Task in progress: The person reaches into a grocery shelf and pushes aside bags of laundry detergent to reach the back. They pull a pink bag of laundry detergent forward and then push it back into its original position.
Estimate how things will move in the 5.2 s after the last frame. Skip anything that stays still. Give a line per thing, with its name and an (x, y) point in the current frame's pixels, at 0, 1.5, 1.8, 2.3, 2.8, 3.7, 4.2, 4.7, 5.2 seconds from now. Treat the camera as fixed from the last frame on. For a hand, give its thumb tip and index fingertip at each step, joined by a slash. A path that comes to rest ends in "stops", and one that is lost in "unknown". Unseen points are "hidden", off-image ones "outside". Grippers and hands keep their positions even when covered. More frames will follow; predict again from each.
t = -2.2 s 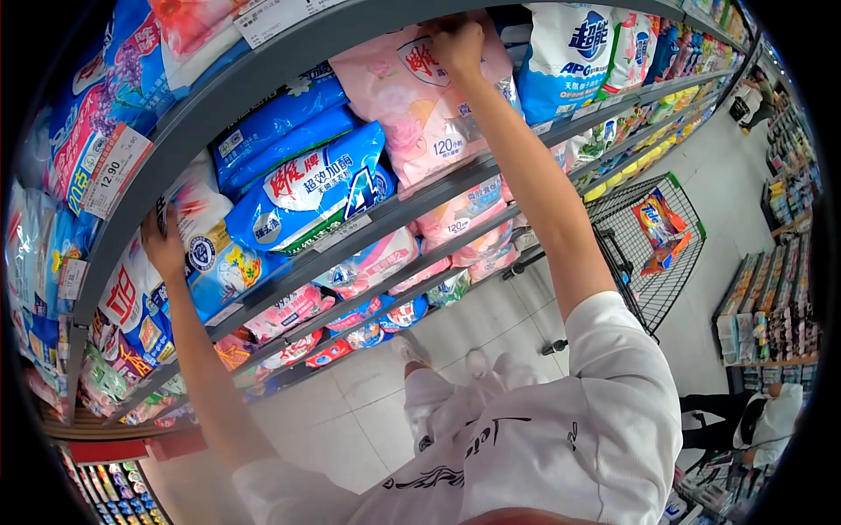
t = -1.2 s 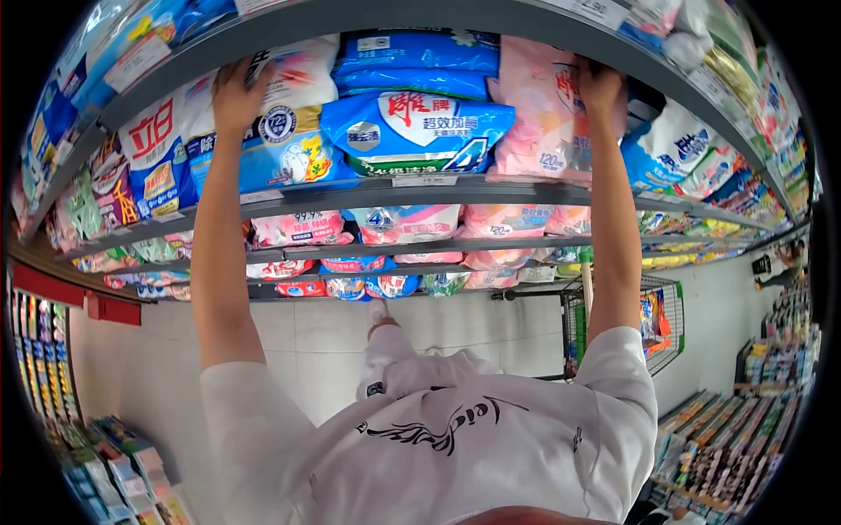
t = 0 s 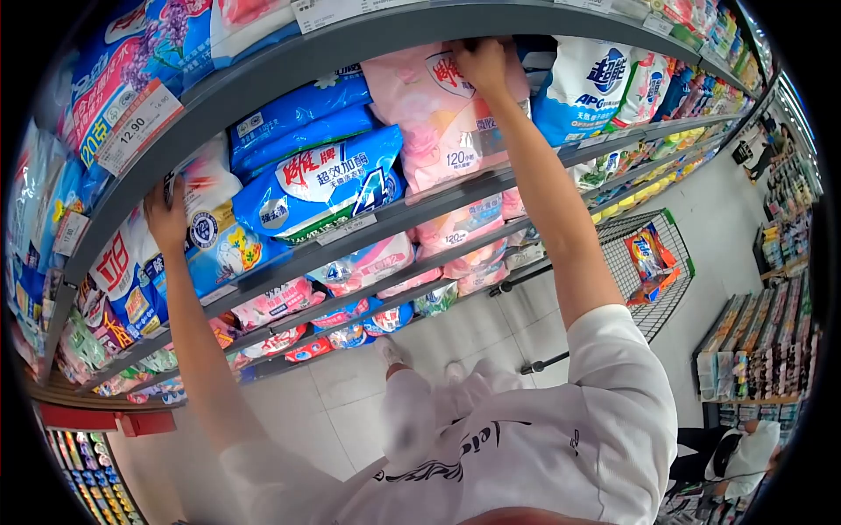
right hand: (456, 40)/(455, 36) (440, 40)/(463, 32) (442, 41)/(463, 32) (444, 39)/(462, 33) (447, 44)/(457, 41) (450, 46)/(466, 44) (446, 39)/(463, 41) (446, 39)/(462, 41) (439, 41)/(463, 40)

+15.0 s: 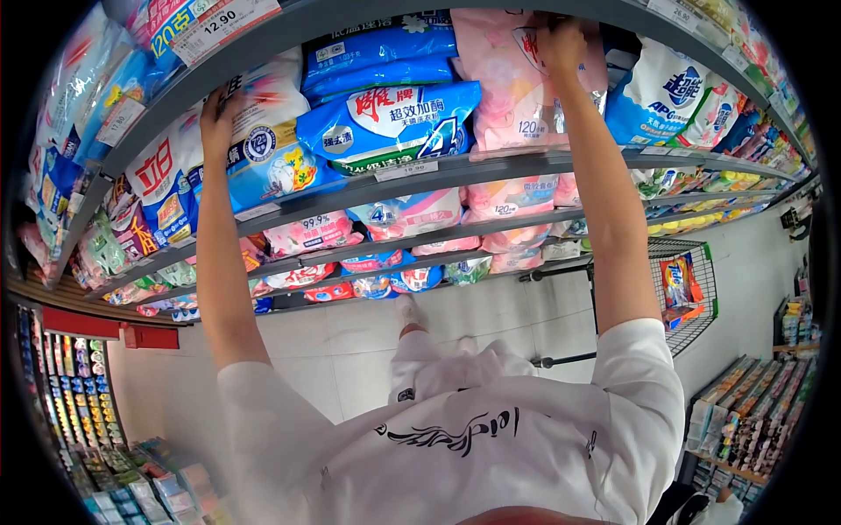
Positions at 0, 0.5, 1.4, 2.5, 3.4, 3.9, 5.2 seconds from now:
left hand: (233, 91)/(230, 82) (369, 99)/(360, 67) (365, 110)/(356, 79) (354, 112)/(349, 100) (306, 97)/(300, 95) stops

